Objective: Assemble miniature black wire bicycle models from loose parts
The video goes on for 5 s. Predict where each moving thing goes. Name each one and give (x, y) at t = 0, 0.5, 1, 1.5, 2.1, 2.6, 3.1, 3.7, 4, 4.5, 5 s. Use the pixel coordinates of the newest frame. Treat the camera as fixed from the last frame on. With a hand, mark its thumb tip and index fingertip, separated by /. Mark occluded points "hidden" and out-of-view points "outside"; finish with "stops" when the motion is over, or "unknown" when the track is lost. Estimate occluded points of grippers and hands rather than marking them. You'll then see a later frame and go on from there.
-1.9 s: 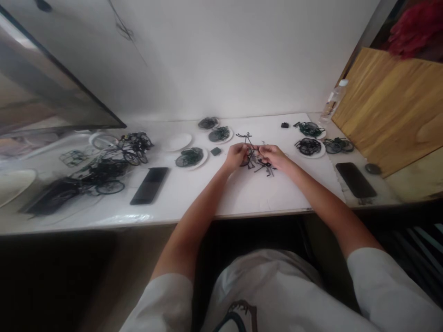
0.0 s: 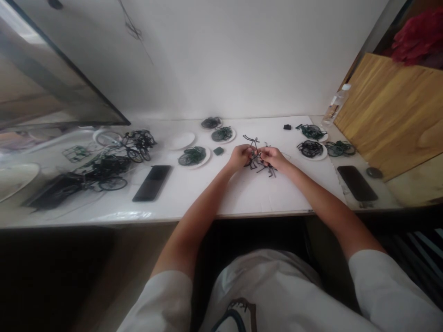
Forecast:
left hand: (253, 149)/(255, 153) (255, 148)/(256, 151) (255, 149)/(257, 152) (257, 149)/(258, 152) (257, 147)/(257, 153) (256, 145)/(256, 151) (250, 142)/(253, 147) (248, 146)/(252, 150) (247, 147)/(251, 149) (244, 147)/(247, 151) (248, 148)/(247, 144)
right hand: (256, 155)/(256, 154) (257, 153)/(255, 153) (256, 152)/(256, 156) (257, 151)/(259, 156) (260, 150)/(263, 154) (261, 147)/(257, 149) (262, 142)/(261, 151) (262, 173)/(267, 168) (261, 165)/(267, 162) (264, 145)/(269, 147) (260, 148)/(262, 150)

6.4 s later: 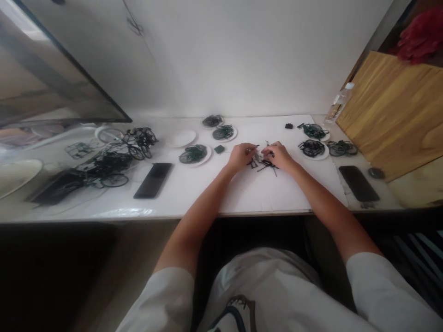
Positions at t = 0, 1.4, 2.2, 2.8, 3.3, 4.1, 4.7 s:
right hand: (266, 156)/(261, 154) (269, 157)/(258, 146) (266, 147)/(264, 150) (266, 142)/(265, 146) (265, 148)/(264, 138) (265, 142)/(266, 149) (268, 140)/(267, 146)

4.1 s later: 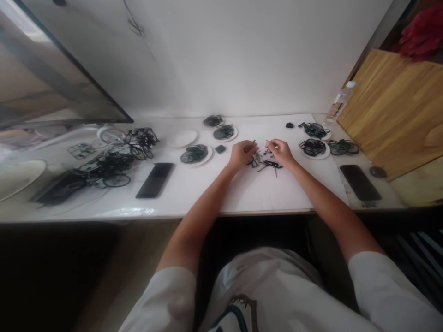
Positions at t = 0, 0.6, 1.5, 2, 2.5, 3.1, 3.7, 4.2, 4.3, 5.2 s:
right hand: (266, 141)/(267, 148) (268, 139)/(267, 145) (259, 150)/(262, 152) (257, 153)/(262, 154) (257, 156)/(258, 137) (257, 155)/(255, 143) (257, 156)/(254, 146) (266, 143)/(262, 138) (267, 142)/(265, 141) (267, 149)/(267, 149)

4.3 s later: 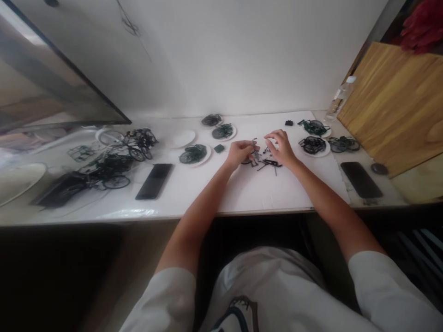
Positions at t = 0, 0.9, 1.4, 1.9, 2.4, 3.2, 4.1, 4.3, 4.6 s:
right hand: (266, 140)/(263, 139) (266, 147)/(266, 147) (266, 151)/(266, 152) (262, 155)/(261, 155) stops

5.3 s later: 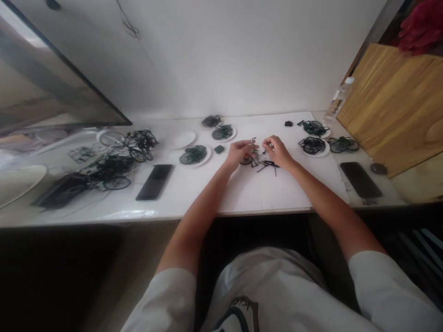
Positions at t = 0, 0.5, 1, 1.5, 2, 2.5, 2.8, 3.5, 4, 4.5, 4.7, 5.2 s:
left hand: (254, 146)/(255, 143) (256, 148)/(257, 145) (257, 149)/(257, 146) (258, 149)/(258, 146) (259, 148)/(257, 146) (260, 148)/(258, 145) (260, 150)/(258, 145) (260, 151)/(258, 147) (261, 151)/(259, 147) (261, 153)/(260, 150) stops
right hand: (263, 144)/(264, 146) (260, 147)/(261, 149) (261, 148)/(260, 150) (261, 148)/(260, 149) (262, 149)/(261, 150) (261, 146)/(262, 147) (260, 147)/(260, 148) (259, 148)/(260, 149) (258, 148)/(260, 149) (259, 152)/(261, 150) stops

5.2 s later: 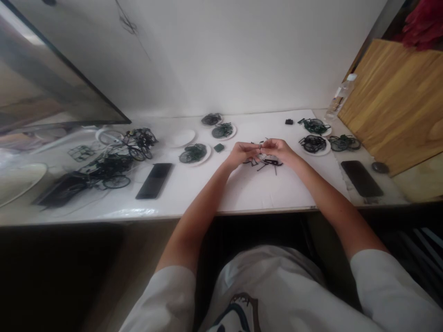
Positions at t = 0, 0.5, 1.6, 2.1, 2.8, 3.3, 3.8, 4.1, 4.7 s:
left hand: (262, 152)/(262, 148) (260, 145)/(259, 144) (258, 144)/(257, 142) (255, 142)/(254, 140) (254, 141)/(253, 139) (254, 141)/(253, 140) (255, 144)/(253, 141) stops
right hand: (260, 151)/(264, 147) (268, 142)/(271, 147) (276, 137)/(275, 137) (263, 141)/(259, 140) (262, 141)/(259, 141) (261, 142)/(259, 141) (262, 142)/(260, 143) (262, 142)/(259, 143) (260, 142)/(263, 149)

